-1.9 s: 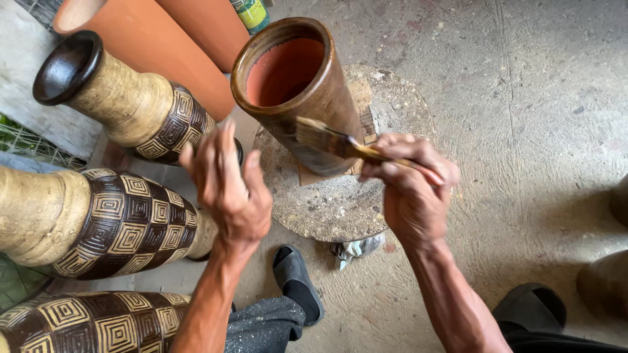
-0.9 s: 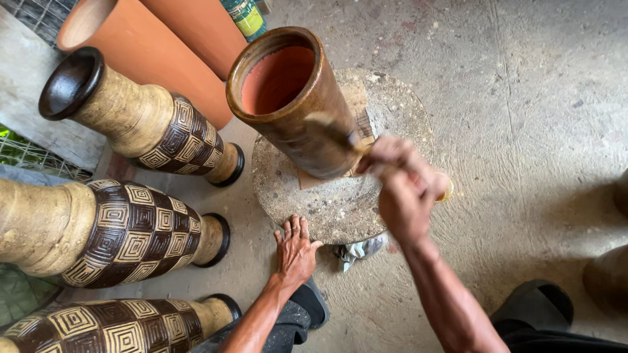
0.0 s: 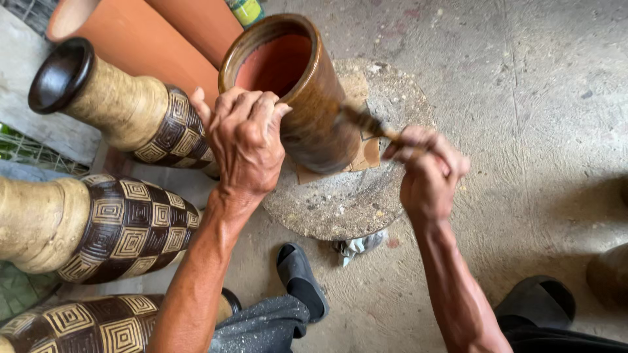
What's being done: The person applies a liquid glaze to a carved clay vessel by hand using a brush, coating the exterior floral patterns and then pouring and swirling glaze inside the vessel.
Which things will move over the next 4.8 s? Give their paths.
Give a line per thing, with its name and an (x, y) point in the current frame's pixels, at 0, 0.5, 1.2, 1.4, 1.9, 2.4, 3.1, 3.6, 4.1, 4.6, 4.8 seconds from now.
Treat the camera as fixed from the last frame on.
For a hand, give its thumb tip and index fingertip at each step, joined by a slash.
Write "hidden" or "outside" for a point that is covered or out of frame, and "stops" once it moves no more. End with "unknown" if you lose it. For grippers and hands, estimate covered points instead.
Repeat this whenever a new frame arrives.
wooden-handled paintbrush: (391, 135) (384, 110) (339, 175) (375, 129) (389, 128) (389, 139) (361, 183) (445, 252) (391, 223) (342, 197) (404, 109)
tall brown cylindrical clay vase with leaf carving: (294, 100) (287, 91) (279, 93) (281, 93) (286, 90) (291, 93) (303, 95) (314, 98) (314, 98) (304, 99) (300, 102)
left hand: (285, 108)/(277, 101) (238, 76)/(239, 80) (223, 58)/(225, 58) (219, 58)/(227, 57) (226, 53)/(224, 49) (225, 48)/(217, 35) (258, 52)/(256, 65) (287, 145)/(270, 123) (345, 240)/(328, 210) (363, 233)/(340, 205) (371, 234)/(347, 207)
right hand: (410, 146)/(404, 150) (396, 120)/(388, 120) (353, 184)/(345, 186) (392, 135)/(384, 133) (400, 138)/(392, 137) (396, 150)/(388, 149) (377, 192)/(371, 190) (437, 276)/(430, 281) (395, 352)/outside (361, 211)/(352, 204) (427, 117)/(420, 120)

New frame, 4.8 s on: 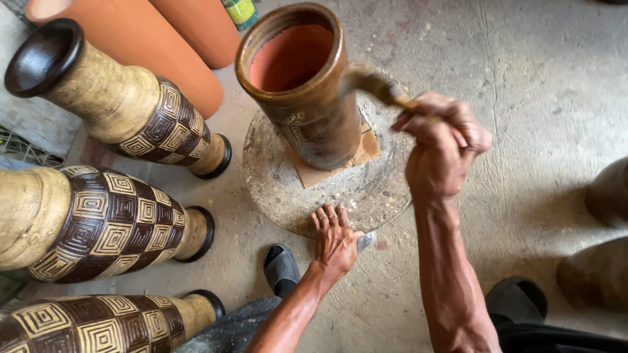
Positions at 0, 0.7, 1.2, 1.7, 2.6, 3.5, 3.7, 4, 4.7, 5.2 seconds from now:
wooden-handled paintbrush: (405, 103) (367, 128) (353, 164) (379, 24) (354, 164) (354, 151) (401, 104) (367, 142) (354, 160) (483, 145)
left hand: (361, 231)/(338, 204) (376, 227)/(347, 202) (375, 225)/(347, 201) (376, 223)/(348, 198) (372, 228)/(346, 203) (376, 231)/(349, 204) (379, 227)/(350, 204) stops
right hand: (426, 111)/(421, 113) (404, 131)/(385, 146) (372, 167)/(360, 170) (380, 38)/(386, 61) (377, 177)/(366, 189) (377, 158)/(365, 163) (409, 120)/(402, 125) (392, 151)/(374, 158) (363, 177)/(354, 174) (493, 148)/(494, 146)

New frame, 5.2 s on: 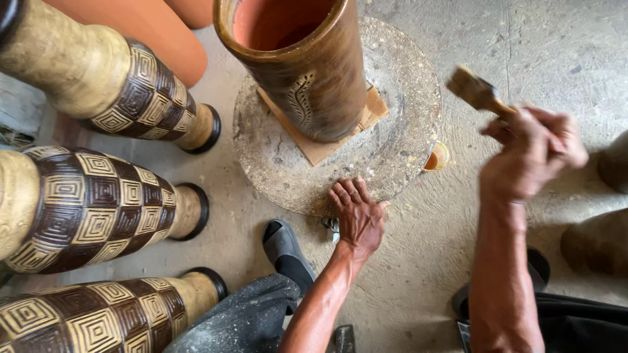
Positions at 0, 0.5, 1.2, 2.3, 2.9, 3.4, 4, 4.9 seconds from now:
wooden-handled paintbrush: (502, 111) (448, 160) (459, 162) (383, 118) (420, 94) (415, 94) (380, 128) (374, 131)
left hand: (383, 200)/(352, 178) (386, 203)/(354, 182) (387, 203)/(355, 181) (384, 203)/(356, 180) (389, 202)/(357, 179) (390, 200)/(359, 179) (390, 198)/(359, 177) (363, 214)/(336, 184)
right hand: (514, 114)/(516, 113) (459, 154)/(452, 152) (477, 162)/(476, 165) (411, 123)/(408, 132) (432, 110)/(427, 109) (429, 110)/(422, 104) (398, 139)/(387, 140) (389, 141)/(376, 141)

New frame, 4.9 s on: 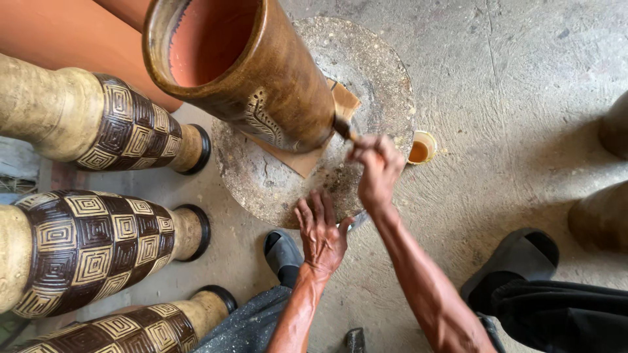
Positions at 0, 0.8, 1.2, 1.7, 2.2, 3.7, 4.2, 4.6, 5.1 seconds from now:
wooden-handled paintbrush: (353, 137) (373, 140) (378, 121) (357, 108) (316, 127) outside outside hidden hidden
tall brown cylindrical clay vase with leaf carving: (251, 71) (258, 78) (260, 74) (256, 67) (266, 58) stops
round speckled pottery turntable: (312, 124) (316, 130) (314, 132) (312, 131) (325, 112) stops
piece of brown cardboard: (299, 120) (298, 124) (293, 123) (293, 121) (307, 107) stops
left hand: (354, 219)/(324, 192) (369, 211)/(340, 187) (374, 208)/(341, 187) (374, 200)/(343, 180) (375, 195)/(343, 174) (380, 200)/(349, 179) (373, 206)/(342, 187) (371, 209)/(341, 188) (371, 219)/(339, 198)
right hand: (370, 145)/(356, 147) (383, 147)/(380, 146) (392, 135)/(384, 128) (369, 112)/(348, 124) (336, 121)/(320, 124) (559, 346)/(555, 343) outside (492, 295)/(490, 297) (441, 236)/(438, 237)

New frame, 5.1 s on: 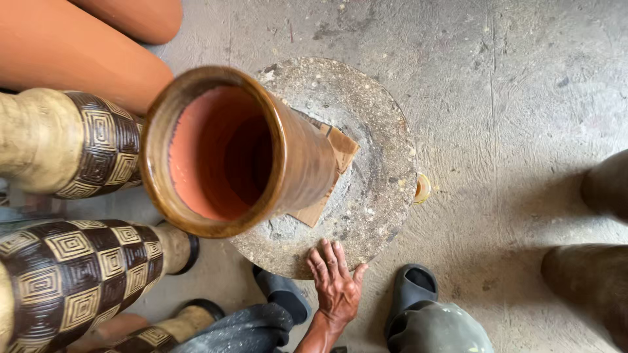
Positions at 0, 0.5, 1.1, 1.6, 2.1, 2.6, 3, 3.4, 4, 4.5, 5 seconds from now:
wooden-handled paintbrush: hidden hidden (308, 46) outside (127, 110) (268, 143) (478, 174) (496, 0) outside outside (199, 36)
left hand: (364, 266)/(333, 244) (384, 287)/(347, 257) (373, 348)/(343, 314) outside/(310, 329) (322, 352)/(302, 329) outside/(281, 330) (291, 351)/(274, 328) (288, 349)/(269, 323) stops
right hand: (430, 276)/(427, 276) (342, 238)/(336, 239) (298, 45)/(280, 50) outside (116, 156)/(92, 128) (278, 160)/(287, 148) (561, 177)/(516, 161) (535, 54)/outside outside outside (196, 64)/(183, 49)

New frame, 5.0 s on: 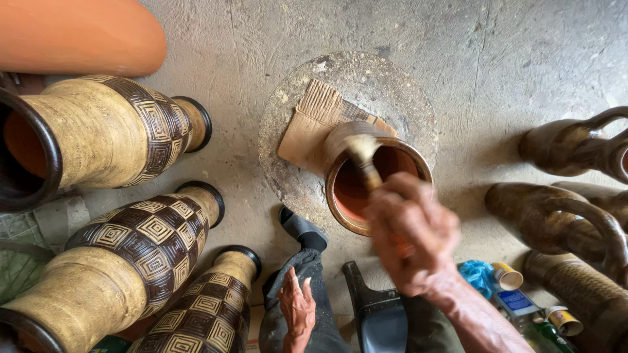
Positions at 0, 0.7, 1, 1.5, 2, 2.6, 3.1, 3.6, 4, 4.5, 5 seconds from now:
wooden-handled paintbrush: (376, 186) (454, 216) (435, 201) (437, 194) (426, 202) (448, 191) (400, 176) (412, 181) (418, 177) (380, 178) (379, 160)
tall brown cylindrical clay vase with leaf carving: (374, 176) (374, 176) (374, 176) (374, 176) (374, 176) (374, 176) (374, 176) (374, 176) (374, 176) (365, 151) (352, 150)
round speckled pottery turntable: (348, 142) (348, 142) (348, 142) (348, 142) (348, 142) (348, 142) (348, 142) (348, 142) (348, 142) (344, 124) (337, 123)
piece of brown cardboard: (329, 129) (329, 129) (329, 129) (329, 129) (329, 129) (329, 129) (329, 129) (329, 129) (329, 129) (335, 104) (330, 99)
left hand: (308, 278)/(290, 266) (306, 263)/(289, 251) (326, 224)/(309, 205) (330, 220)/(320, 194) (327, 221)/(317, 195) (324, 223)/(316, 195) (322, 228)/(315, 203) (317, 230)/(307, 216) (317, 220)/(307, 197) (281, 201)/(285, 173) (275, 200)/(279, 174)
right hand: (380, 207)/(377, 203) (463, 214)/(455, 206) (445, 217)/(438, 205) (423, 203)/(449, 201) (399, 226)/(403, 207) (459, 208)/(455, 201) (436, 194)/(425, 185) (426, 178)/(417, 178) (437, 172)/(423, 170) (382, 176)/(372, 179) (383, 154)/(375, 159)

